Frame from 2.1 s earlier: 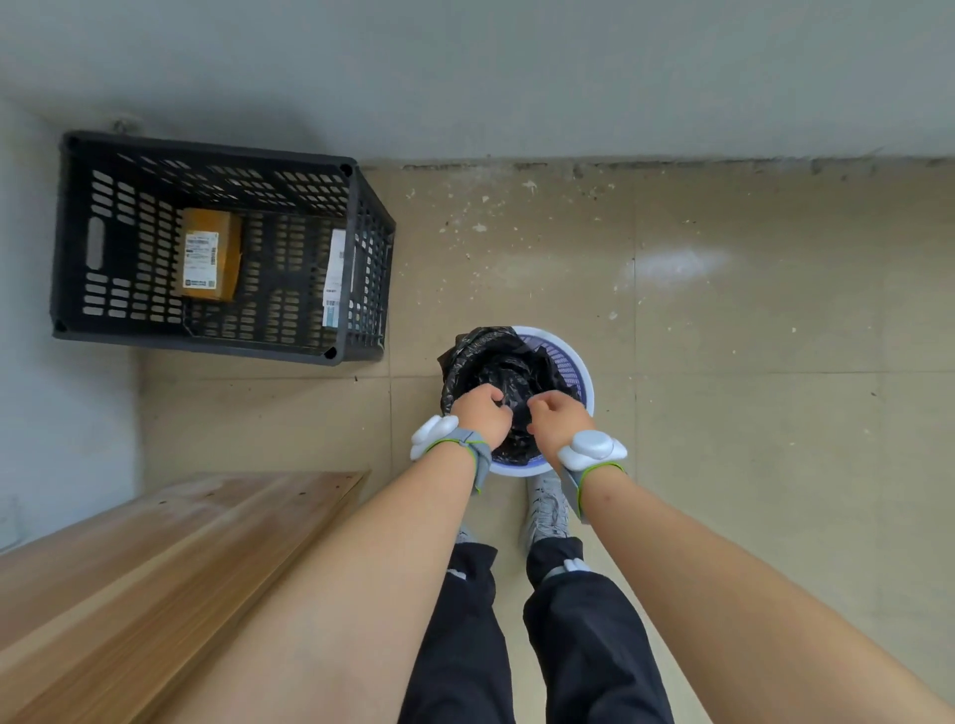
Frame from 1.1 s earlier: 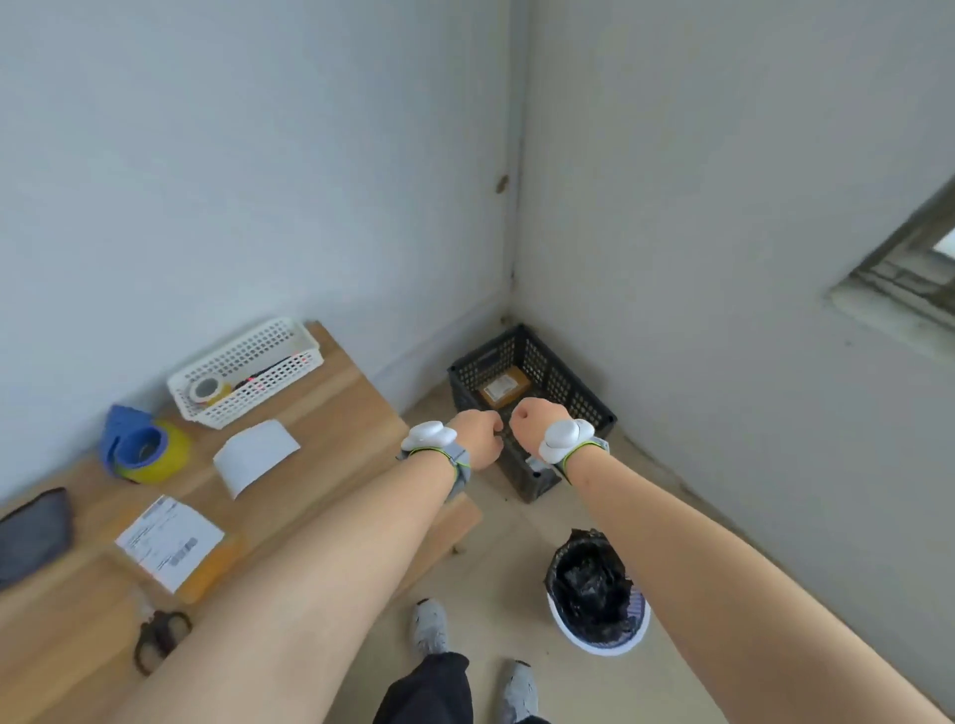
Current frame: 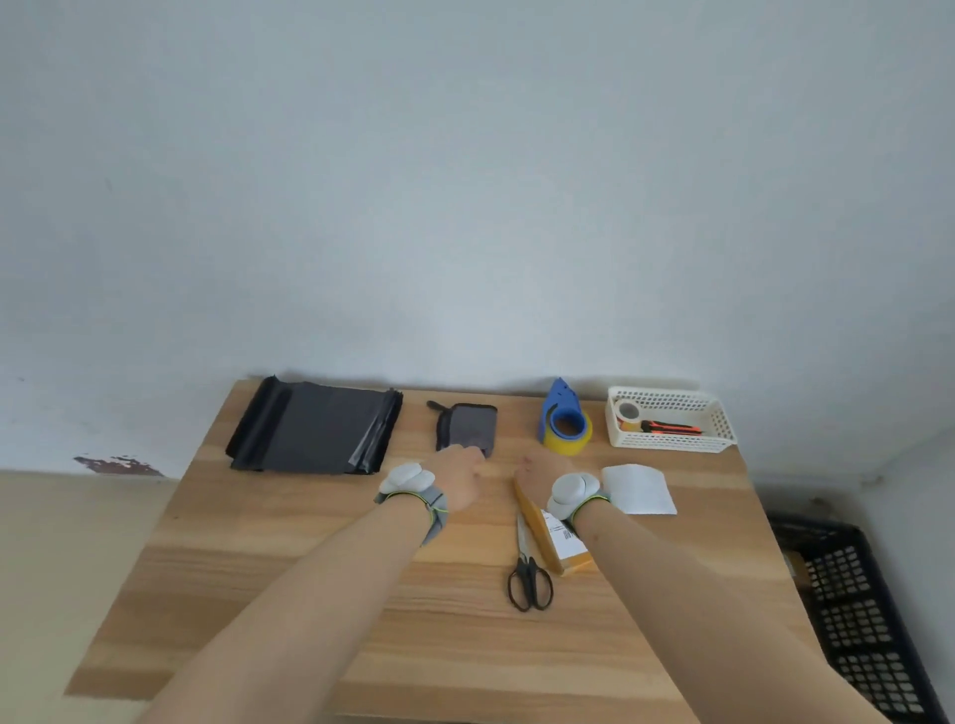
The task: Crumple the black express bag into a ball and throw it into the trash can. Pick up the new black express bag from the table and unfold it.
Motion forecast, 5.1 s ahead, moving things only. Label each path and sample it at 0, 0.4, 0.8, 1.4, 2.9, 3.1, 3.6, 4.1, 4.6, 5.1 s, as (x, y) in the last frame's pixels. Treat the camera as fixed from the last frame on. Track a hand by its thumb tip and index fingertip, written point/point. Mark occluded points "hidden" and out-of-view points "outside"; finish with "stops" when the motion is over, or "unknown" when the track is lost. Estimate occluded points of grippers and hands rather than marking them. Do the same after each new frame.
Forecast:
black plastic express bag: (328, 427) (328, 427) (328, 427) (313, 421) (399, 539) (397, 538) (392, 525) (392, 525) (396, 538) (390, 538)
yellow package box: (552, 534) (552, 534) (552, 534) (552, 534) (552, 534) (552, 534) (552, 534) (546, 512) (517, 523) (521, 532)
left hand: (476, 470)/(476, 461) (377, 454)/(372, 454) (352, 453)/(339, 463) (339, 438)/(340, 438) (431, 515)/(436, 502) (453, 536)/(450, 532) (502, 472)/(500, 458) (508, 476)/(509, 482) (467, 547)/(440, 533) (450, 538)/(440, 539)
right hand: (527, 466)/(530, 480) (445, 451)/(448, 463) (416, 459)/(416, 467) (368, 437)/(367, 414) (470, 530)/(474, 539) (485, 520)/(481, 530) (605, 538)/(621, 562) (599, 507)/(600, 521) (555, 524)/(554, 533) (556, 530)/(558, 540)

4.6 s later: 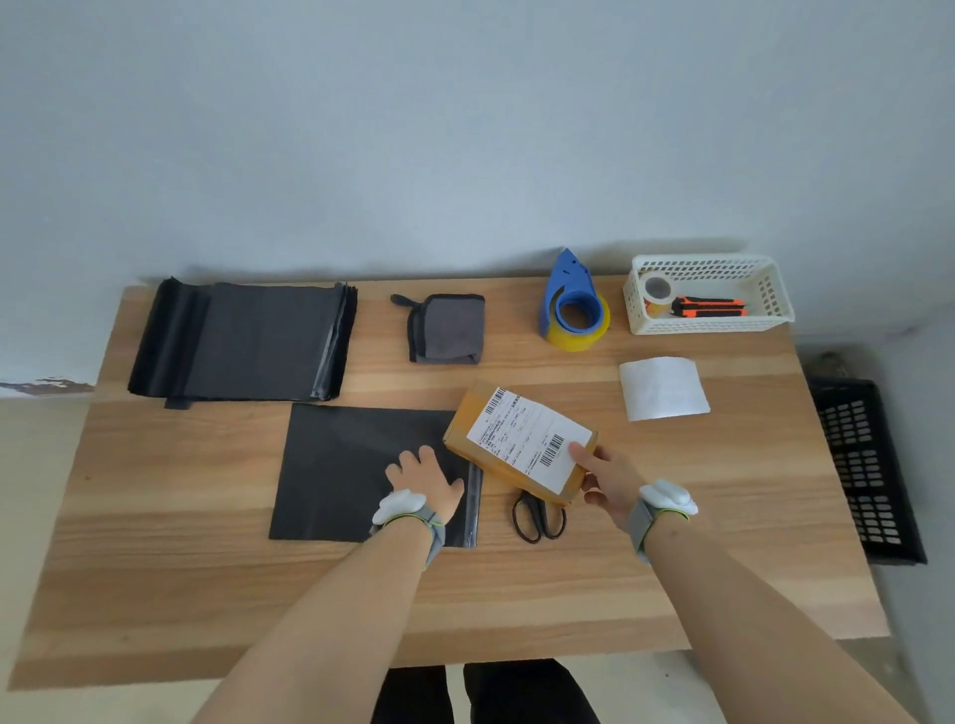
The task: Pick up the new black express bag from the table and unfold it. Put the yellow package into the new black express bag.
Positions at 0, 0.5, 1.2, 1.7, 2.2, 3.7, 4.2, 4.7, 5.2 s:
black plastic express bag: (373, 473) (367, 472) (378, 479) (379, 469) (380, 474) (347, 487) (406, 469) (402, 351) (383, 407)
yellow package box: (521, 442) (525, 449) (526, 465) (524, 480) (505, 474) (454, 479) (425, 380) (380, 236) (405, 333)
left hand: (461, 479)/(426, 463) (439, 470)/(427, 469) (429, 473)/(437, 466) (429, 468)/(431, 461) (442, 478)/(446, 466) (400, 468)/(406, 451) (390, 372)/(393, 373) (355, 219)/(356, 206) (363, 288)/(396, 295)
right hand: (570, 448)/(569, 457) (571, 452)/(573, 462) (575, 458)/(577, 473) (567, 454)/(566, 461) (550, 456)/(541, 464) (489, 428)/(466, 460) (455, 324)/(472, 390) (396, 145)/(436, 240) (397, 298)/(434, 319)

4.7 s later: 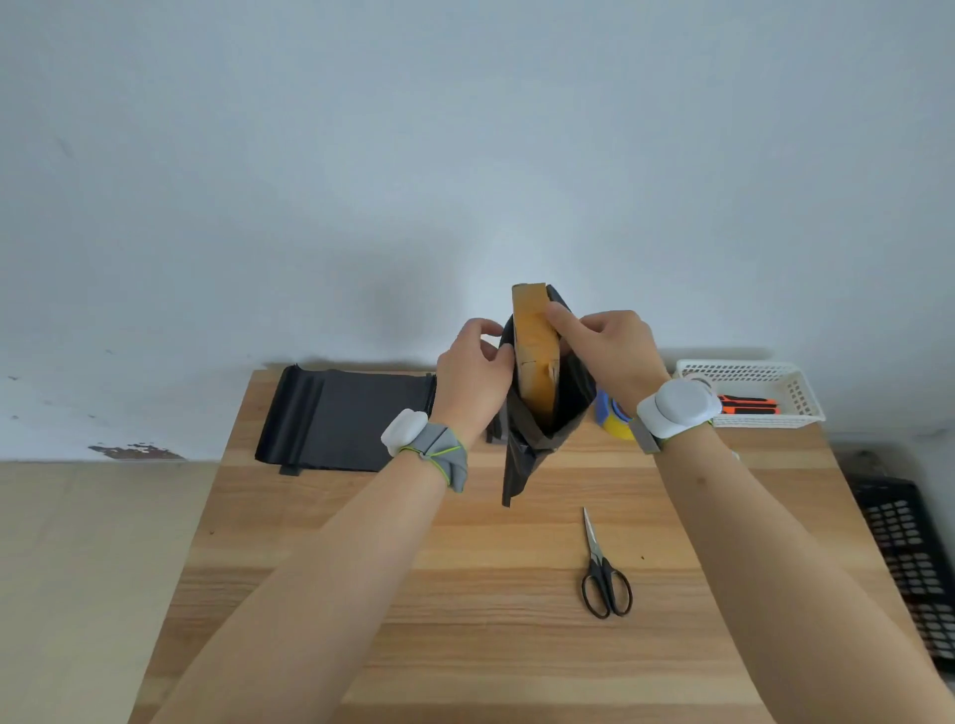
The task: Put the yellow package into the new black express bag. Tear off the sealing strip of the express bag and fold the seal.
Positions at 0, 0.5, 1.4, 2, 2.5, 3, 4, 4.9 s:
black plastic express bag: (534, 433) (507, 475) (539, 422) (503, 422) (485, 437) (517, 403) (510, 574) (503, 585)
yellow package box: (536, 355) (530, 420) hidden hidden hidden hidden hidden hidden
left hand: (507, 340)/(505, 331) (501, 385)/(522, 391) (524, 379)/(531, 395) (476, 373)/(496, 377) (452, 393)/(474, 385) (454, 371)/(451, 356) (453, 516)/(451, 528) (444, 511)/(446, 492)
right hand: (553, 301)/(565, 357) (521, 393)/(551, 410) (546, 343)/(545, 338) (531, 411)/(538, 395) (527, 390)/(521, 396) (558, 369)/(558, 379) (551, 502)/(549, 511) (448, 497)/(452, 488)

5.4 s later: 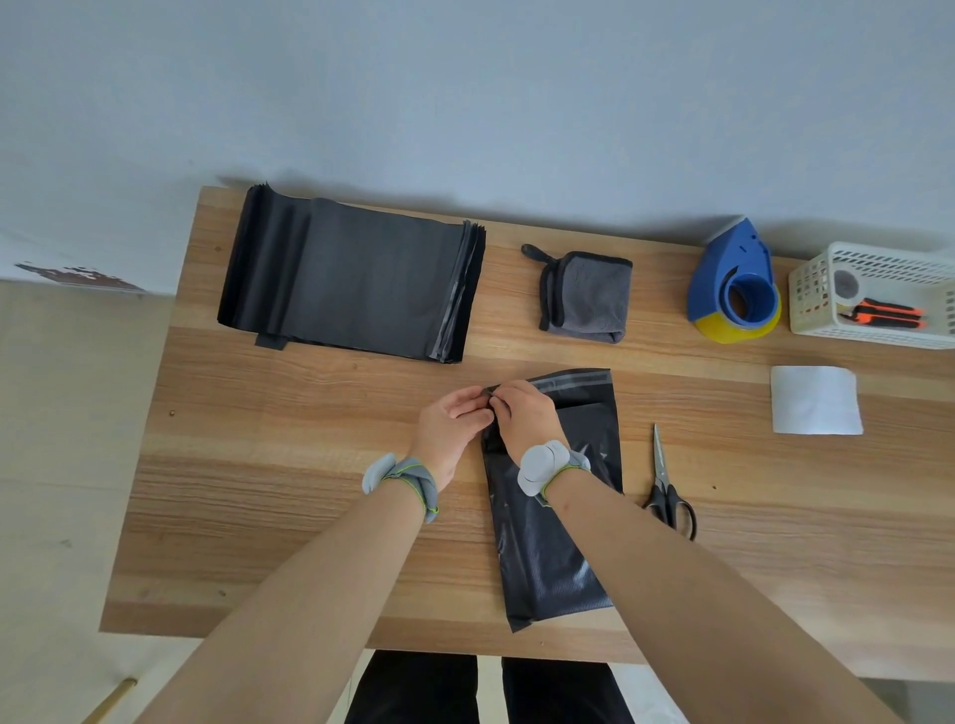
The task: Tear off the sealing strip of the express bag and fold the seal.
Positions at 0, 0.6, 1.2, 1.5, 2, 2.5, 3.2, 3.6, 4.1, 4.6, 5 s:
black plastic express bag: (549, 515) (544, 505) (549, 488) (547, 484) (543, 484) (548, 487) (553, 497) (553, 492) (559, 497) (545, 510) (532, 559)
clear sealing strip: (555, 381) (568, 376) (644, 374) (719, 384) (722, 398) stops
left hand: (492, 417)/(482, 391) (479, 395)/(480, 397) (467, 391)/(469, 391) (467, 390)/(469, 389) (465, 406)/(465, 388) (473, 409)/(468, 401) (463, 417)/(482, 415) (494, 417)/(485, 401) (515, 408)/(522, 383) (529, 423)/(519, 406) (573, 490)/(572, 427)
right hand: (498, 399)/(493, 404) (515, 382)/(512, 395) (704, 384)/(694, 390) (779, 423)/(766, 417) (853, 464)/(778, 449) (599, 388)/(594, 395) (623, 411)/(607, 406) (584, 409)/(597, 369) (588, 396)/(598, 368) (608, 445)/(617, 416) (593, 496)/(619, 429)

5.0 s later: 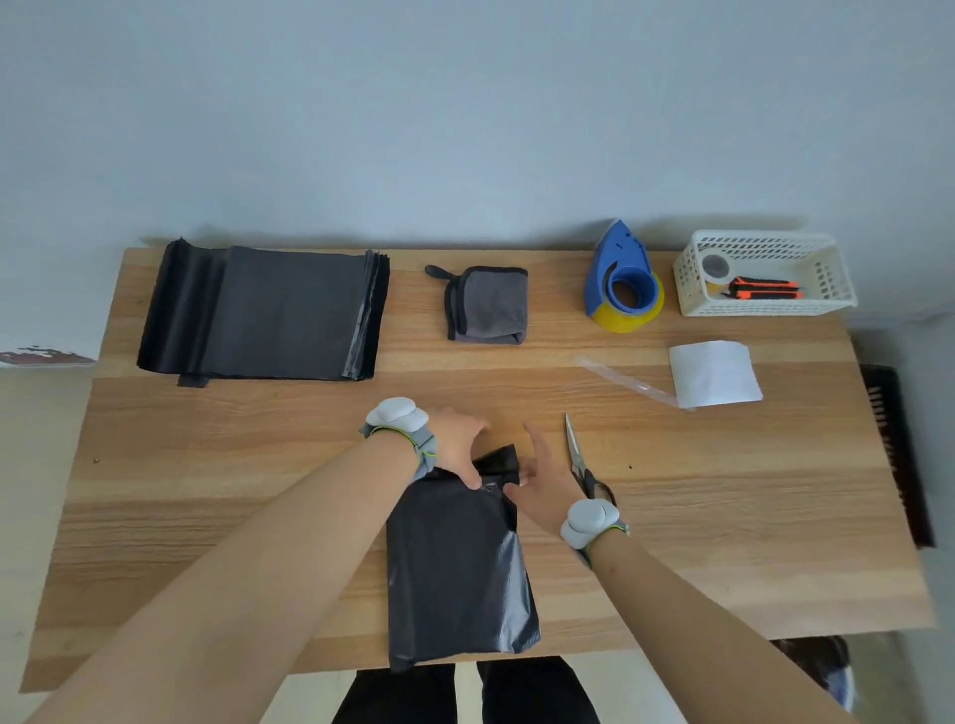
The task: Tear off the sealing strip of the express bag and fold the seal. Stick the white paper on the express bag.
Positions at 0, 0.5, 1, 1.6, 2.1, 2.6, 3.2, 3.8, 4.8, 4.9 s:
black plastic express bag: (460, 560) (507, 508) (518, 482) (472, 484) stops
white paper shipping label: (713, 373) (713, 373) (713, 373) (715, 374) (777, 341) (699, 327) (500, 461) (485, 446) (482, 476) (482, 474)
left hand: (482, 482)/(485, 425) (514, 429)/(525, 431) (444, 485)/(461, 503) (430, 442)/(411, 403) (432, 420)/(415, 400) (462, 393)/(464, 380) (456, 433)/(459, 432) (430, 449)/(431, 455) (420, 458)/(422, 468) (420, 457)/(421, 468)
right hand: (505, 486)/(525, 420) (577, 426)/(573, 408) (578, 480)/(572, 453) (749, 400)/(750, 415) (776, 371)/(792, 384) (729, 365)/(722, 360) (554, 459)/(538, 427) (521, 449)/(530, 415) (526, 470)/(534, 447) (525, 469)/(533, 447)

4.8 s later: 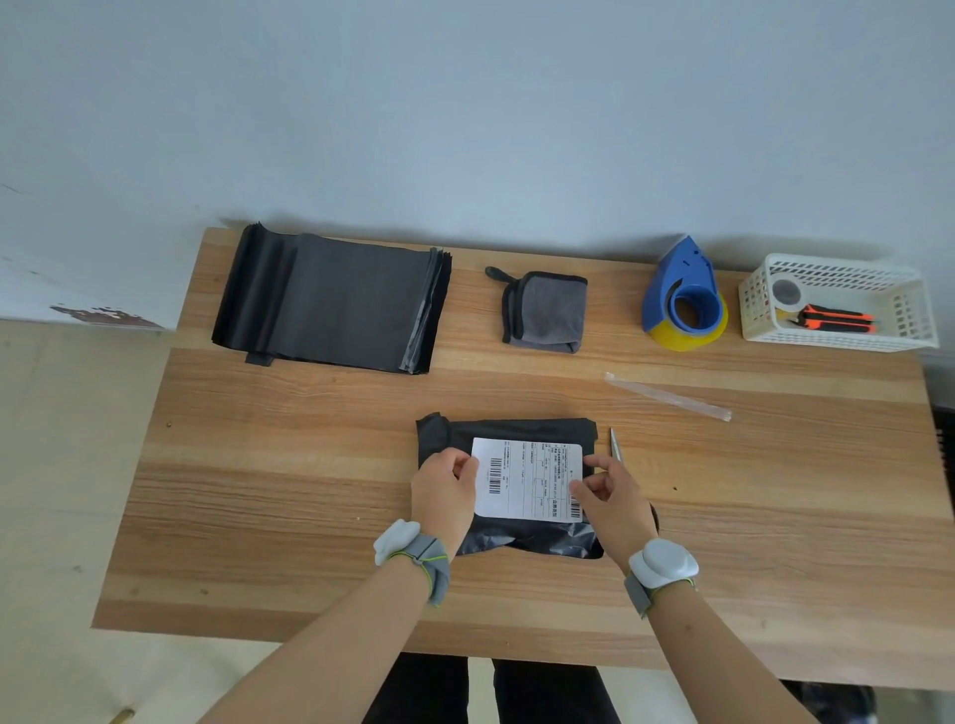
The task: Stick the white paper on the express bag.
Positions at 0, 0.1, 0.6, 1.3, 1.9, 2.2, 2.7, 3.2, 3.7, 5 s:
left hand: (469, 457)/(470, 467) (470, 456)/(469, 467) (472, 457)/(471, 470) (472, 459)/(468, 476) (513, 482)/(510, 430) (504, 489)/(504, 441) (476, 488)/(473, 441) (494, 487)/(487, 438) (467, 488)/(463, 444) (439, 449)/(444, 463)
right hand: (574, 481)/(583, 459) (573, 480)/(583, 459) (572, 481)/(581, 474) (573, 480)/(580, 479) (525, 463)/(536, 426) (503, 486)/(514, 443) (551, 485)/(566, 442) (497, 481)/(513, 441) (567, 482)/(583, 451) (591, 467)/(582, 493)

